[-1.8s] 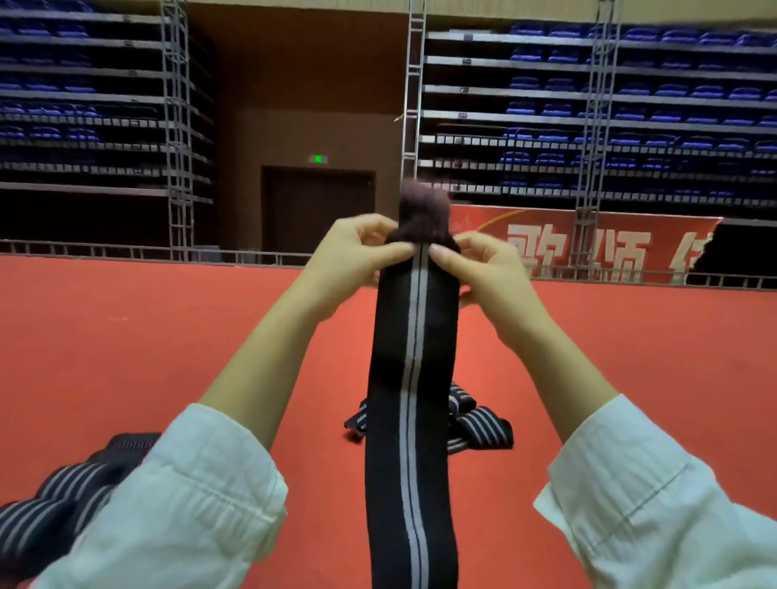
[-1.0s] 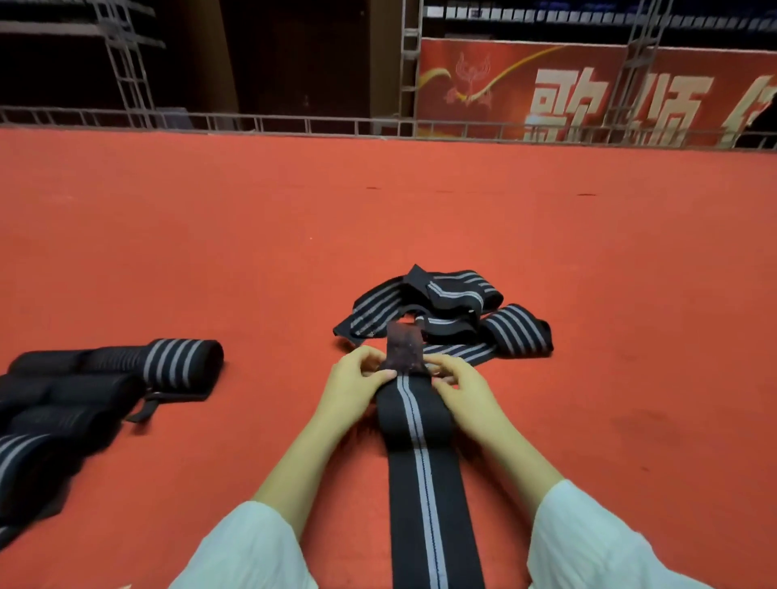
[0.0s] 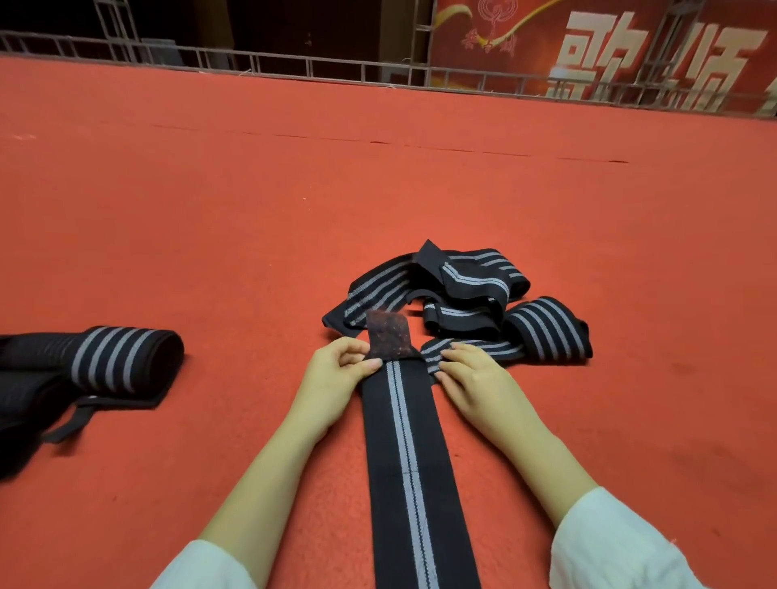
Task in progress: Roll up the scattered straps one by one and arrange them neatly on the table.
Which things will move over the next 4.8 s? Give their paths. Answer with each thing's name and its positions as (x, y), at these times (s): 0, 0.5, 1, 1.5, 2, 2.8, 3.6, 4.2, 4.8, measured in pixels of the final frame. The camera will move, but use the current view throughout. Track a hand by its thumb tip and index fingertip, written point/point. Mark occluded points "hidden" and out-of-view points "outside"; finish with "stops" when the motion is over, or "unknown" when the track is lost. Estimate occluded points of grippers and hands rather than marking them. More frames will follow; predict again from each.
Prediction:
black strap with double grey center stripe: (409, 461) (388, 460) (388, 461) (408, 434) (429, 447) (421, 410) stops
black strap with double grey center stripe and velcro patch: (465, 291) (465, 291) (465, 291) (465, 291) (465, 291) (465, 291) (496, 271) (490, 279) (502, 277)
black strap with four grey stripes: (540, 333) (540, 333) (539, 333) (578, 326) (578, 317) (578, 317) (586, 314) (606, 325) (606, 325)
left hand: (378, 360)/(373, 350) (352, 369)/(347, 361) (352, 369)/(348, 360) (399, 359)/(395, 350) (425, 357)/(417, 355) (439, 287)/(447, 263) (485, 310)/(496, 272) (458, 293)/(459, 289) (470, 273)/(486, 269)
right hand: (436, 377)/(437, 373) (403, 388)/(397, 370) (414, 359)/(413, 360) (514, 295)/(508, 296) (470, 334)/(456, 312) (520, 297)/(502, 271) (489, 322)/(515, 256) (524, 314)/(530, 306) (485, 283)/(489, 247)

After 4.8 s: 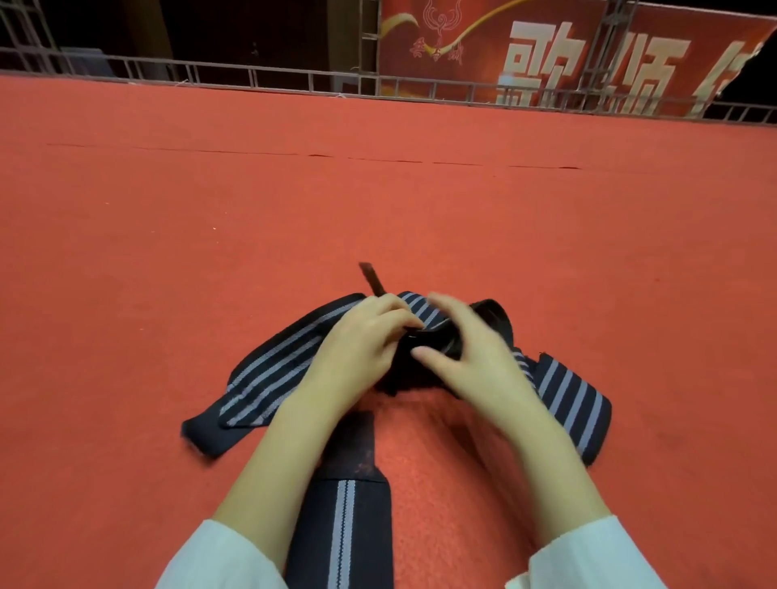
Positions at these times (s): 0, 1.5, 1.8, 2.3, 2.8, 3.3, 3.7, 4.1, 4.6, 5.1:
black strap with double grey center stripe and velcro patch: (435, 340) (434, 331) (428, 322) (378, 299) (422, 330) (408, 340) (424, 345) (390, 346) (390, 343) (405, 341)
black strap with four grey stripes: (568, 401) (571, 402) (566, 406) (520, 409) (526, 403) (504, 396) (497, 398) (510, 377) (556, 412) (556, 412)
left hand: (395, 331)/(417, 325) (414, 323)/(402, 301) (435, 330)/(412, 296) (344, 259)/(351, 282) (430, 349)/(426, 281) (380, 295)/(367, 307) (429, 345)/(391, 319) (379, 318)/(357, 295) (385, 314)/(362, 286) (415, 299)/(399, 282)
right hand: (414, 348)/(417, 298) (450, 353)/(477, 314) (440, 327)/(444, 296) (446, 358)/(465, 313) (432, 343)/(434, 335) (450, 357)/(453, 342) (446, 370)/(445, 345) (488, 335)/(488, 319) (406, 326)/(421, 271) (401, 342)/(408, 333)

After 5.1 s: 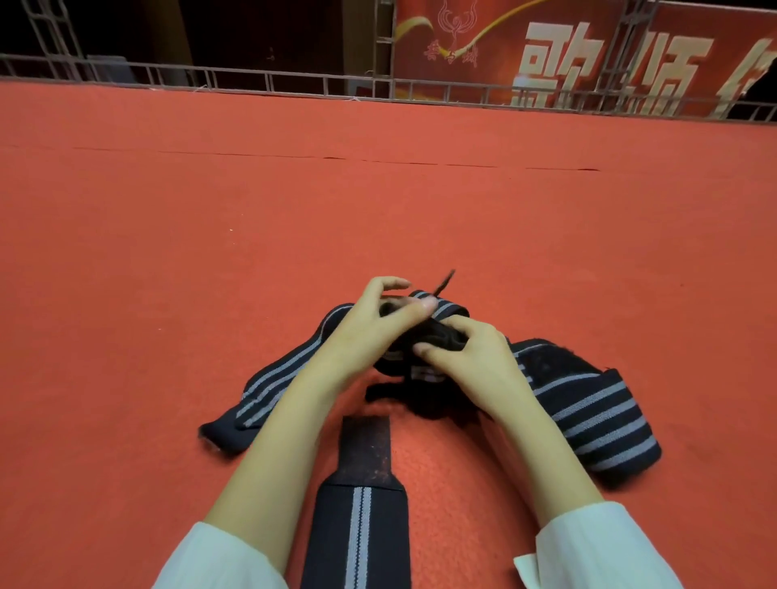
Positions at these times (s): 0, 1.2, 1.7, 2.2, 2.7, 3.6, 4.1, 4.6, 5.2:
black strap with double grey center stripe: (361, 516) (361, 516) (361, 516) (361, 516) (378, 547) outside outside hidden hidden
black strap with double grey center stripe and velcro patch: (422, 346) hidden hidden hidden hidden outside outside outside outside

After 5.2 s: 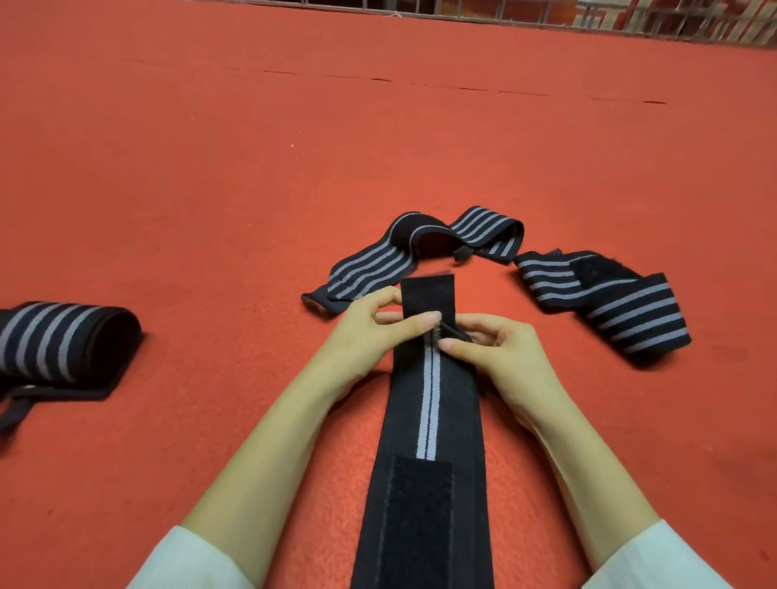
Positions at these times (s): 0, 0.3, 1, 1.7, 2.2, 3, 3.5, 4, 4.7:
black strap with double grey center stripe and velcro patch: (427, 437) (428, 433) (428, 434) (432, 437) (432, 438) (442, 435) (433, 434) (433, 419) (441, 415)
left hand: (438, 320)/(432, 309) (425, 297)/(425, 296) (424, 289)/(429, 277) (448, 320)/(449, 289) (441, 287)/(455, 307) (440, 316)/(451, 305) (423, 333)/(457, 308) (434, 327)/(435, 303) (443, 335)/(447, 305)
right hand: (440, 345)/(438, 319) (437, 342)/(436, 319) (432, 342)/(434, 321) (458, 311)/(450, 305) (445, 330)/(436, 314) (453, 321)/(442, 312) (451, 324)/(441, 305) (436, 339)/(439, 312) (448, 326)/(446, 308)

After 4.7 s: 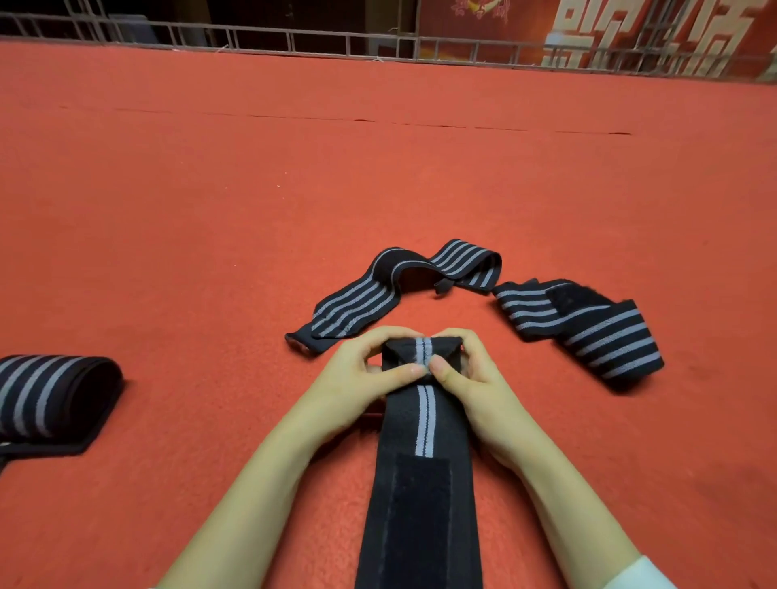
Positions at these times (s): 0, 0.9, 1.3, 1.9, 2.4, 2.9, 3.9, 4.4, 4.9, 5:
black strap with double grey center stripe and velcro patch: (424, 449) (420, 433) (419, 431) (416, 426) (399, 418) (398, 421) (420, 421) stops
left hand: (422, 368)/(425, 339) (423, 364)/(417, 330) (426, 364)/(414, 340) (414, 361)/(408, 328) (395, 334)/(383, 302) (380, 333)/(371, 300) (408, 358)/(425, 330) unknown
right hand: (427, 360)/(425, 341) (423, 361)/(426, 340) (423, 367)/(427, 325) (409, 383)/(415, 341) (406, 388)/(432, 343) (406, 394)/(424, 390) (438, 339)/(427, 333) unknown

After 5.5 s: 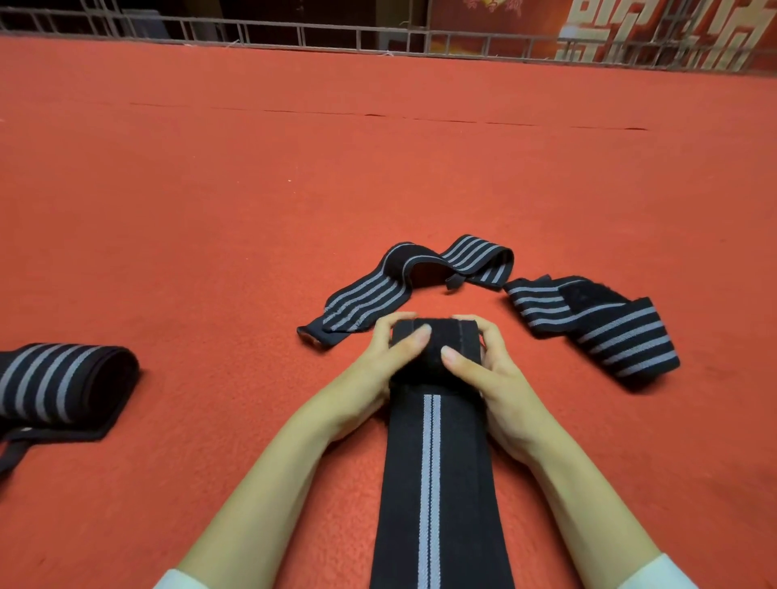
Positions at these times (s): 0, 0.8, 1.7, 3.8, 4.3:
black strap with double grey center stripe and velcro patch: (433, 407) (442, 403) (440, 375) outside outside
left hand: (436, 336)/(430, 316) (439, 321)/(433, 313) (433, 369)/(418, 312) outside outside/(15, 420)
right hand: (442, 354)/(443, 326) (442, 348)/(446, 331) (445, 349)/(444, 325) outside (7, 539)/(67, 422)

